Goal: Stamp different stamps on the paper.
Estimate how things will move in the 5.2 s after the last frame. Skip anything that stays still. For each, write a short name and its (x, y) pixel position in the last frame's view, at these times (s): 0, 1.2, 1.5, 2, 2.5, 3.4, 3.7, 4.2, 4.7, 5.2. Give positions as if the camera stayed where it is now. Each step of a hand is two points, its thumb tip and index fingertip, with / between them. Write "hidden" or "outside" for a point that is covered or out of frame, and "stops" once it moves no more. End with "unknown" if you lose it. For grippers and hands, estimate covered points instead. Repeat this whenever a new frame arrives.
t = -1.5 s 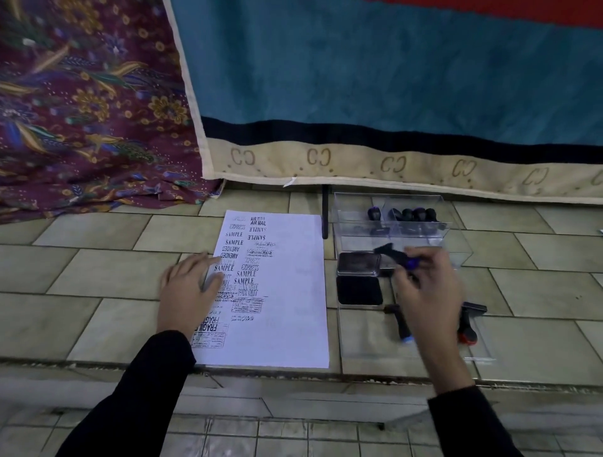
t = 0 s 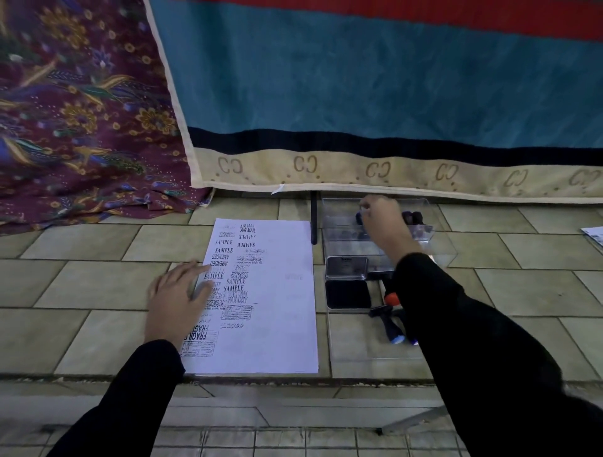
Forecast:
black stamp with bright purple cap: (362, 218) (365, 211) (365, 235) (354, 288) (344, 287) (223, 323) (224, 320) (333, 268) (356, 280) (353, 286)
right hand: (372, 208)/(364, 206) (367, 206)/(369, 195) (359, 234)/(361, 216) (345, 286)/(346, 265) (331, 286)/(335, 264) (215, 322)/(219, 305) (217, 318)/(220, 305) (324, 267)/(331, 248) (348, 279)/(350, 259) (344, 289)/(346, 267)

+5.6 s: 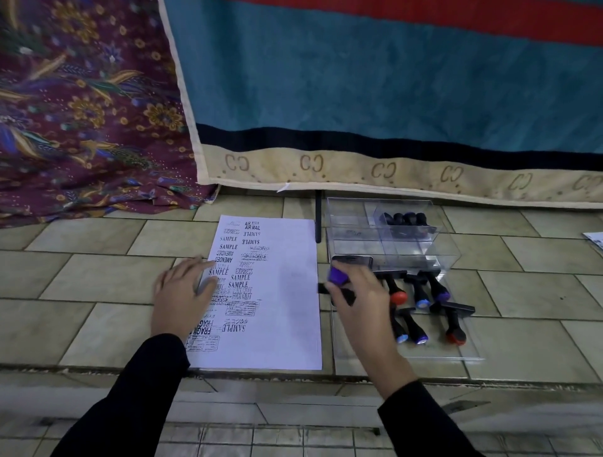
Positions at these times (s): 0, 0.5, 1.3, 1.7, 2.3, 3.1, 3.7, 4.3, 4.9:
black stamp with bright purple cap: (337, 283) (230, 321) (225, 327) (339, 278) (361, 335) (348, 332) stops
black stamp with blue cap: (388, 219) (388, 219) (388, 219) (388, 219) (388, 219) (388, 219) (388, 218) (397, 203) (369, 276)
right hand: (328, 283)/(332, 262) (221, 320)/(225, 301) (219, 329)/(220, 313) (328, 283)/(339, 269) (355, 359)/(361, 346) (373, 285)/(377, 276) (391, 213)/(389, 219) (397, 198)/(398, 184) (360, 278)/(364, 262)

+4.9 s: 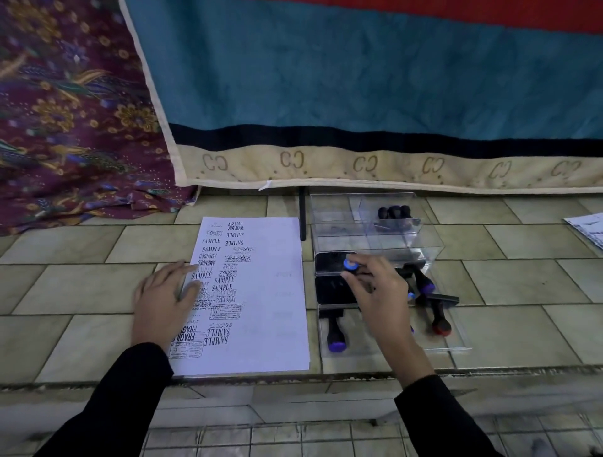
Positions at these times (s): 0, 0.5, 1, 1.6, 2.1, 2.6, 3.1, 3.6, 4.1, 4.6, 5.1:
black stamp with blue cap: (353, 272) (344, 279) (332, 275) (210, 342) (211, 343) (330, 262) (343, 280) (341, 279) (304, 281) (213, 344) (210, 349)
right hand: (344, 274)/(348, 259) (333, 280)/(336, 267) (322, 274)/(326, 262) (204, 341)/(206, 329) (203, 343)/(207, 336) (321, 263)/(324, 241) (336, 281)/(334, 263) (335, 280)/(335, 266) (301, 279)/(302, 264) (208, 342)/(208, 325) (206, 343)/(204, 333)

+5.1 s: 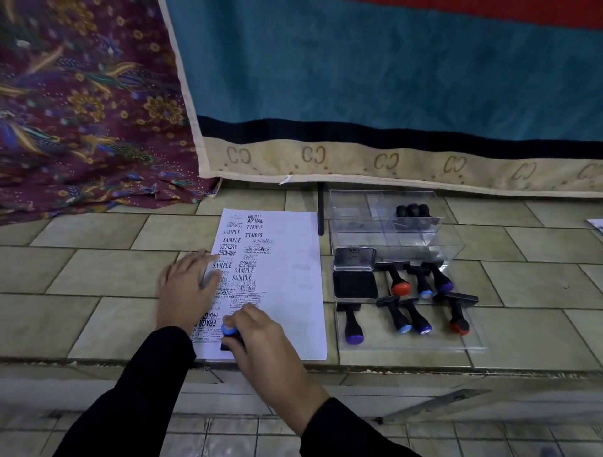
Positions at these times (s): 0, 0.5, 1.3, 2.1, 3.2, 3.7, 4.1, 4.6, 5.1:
black stamp with blue cap: (231, 335) (300, 271) (376, 330) (371, 324) stops
black stamp with indigo cap: (401, 211) (401, 211) (401, 211) (401, 211) (407, 196) (379, 271) (366, 268) (360, 266) (361, 266)
right hand: (230, 329)/(227, 319) (297, 272)/(303, 258) (378, 357)/(378, 339) (418, 198)/(411, 198) (404, 191)/(412, 178) (364, 274)/(370, 256) (353, 268)/(359, 256) (349, 269)/(353, 259) (353, 268)/(354, 263)

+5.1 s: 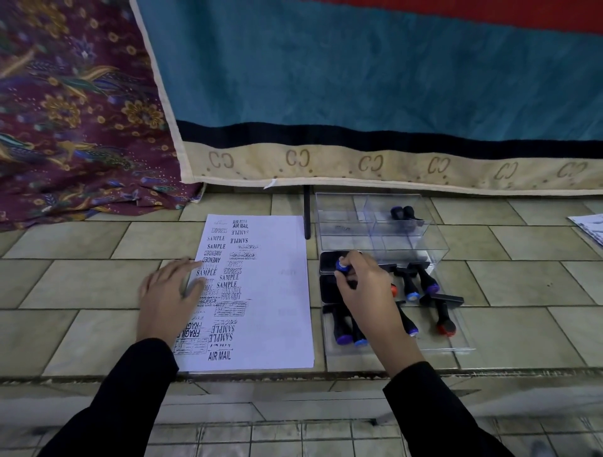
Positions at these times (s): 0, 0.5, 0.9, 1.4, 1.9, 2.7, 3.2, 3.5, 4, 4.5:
black stamp with indigo cap: (345, 271) (295, 222) (256, 207) (252, 207) (257, 211) (313, 193) (347, 269) stops
right hand: (339, 273)/(340, 267) (296, 218)/(295, 210) (264, 205)/(257, 204) (264, 209)/(256, 208) (272, 214)/(260, 212) (322, 185)/(320, 178) (343, 268)/(342, 260) (339, 273)/(341, 264) stops

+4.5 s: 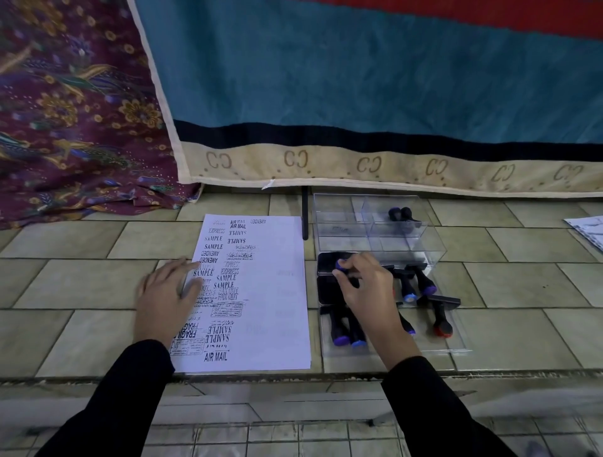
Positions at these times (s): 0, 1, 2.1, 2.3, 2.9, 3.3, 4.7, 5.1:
black stamp with indigo cap: (344, 271) (261, 215) (255, 216) (255, 218) (257, 212) (331, 198) (416, 323) (416, 323)
right hand: (336, 271)/(341, 268) (266, 212)/(263, 212) (268, 219)/(266, 217) (270, 220)/(268, 222) (266, 211)/(260, 210) (334, 203)/(335, 185) (417, 321)/(421, 316) (402, 207)/(401, 203)

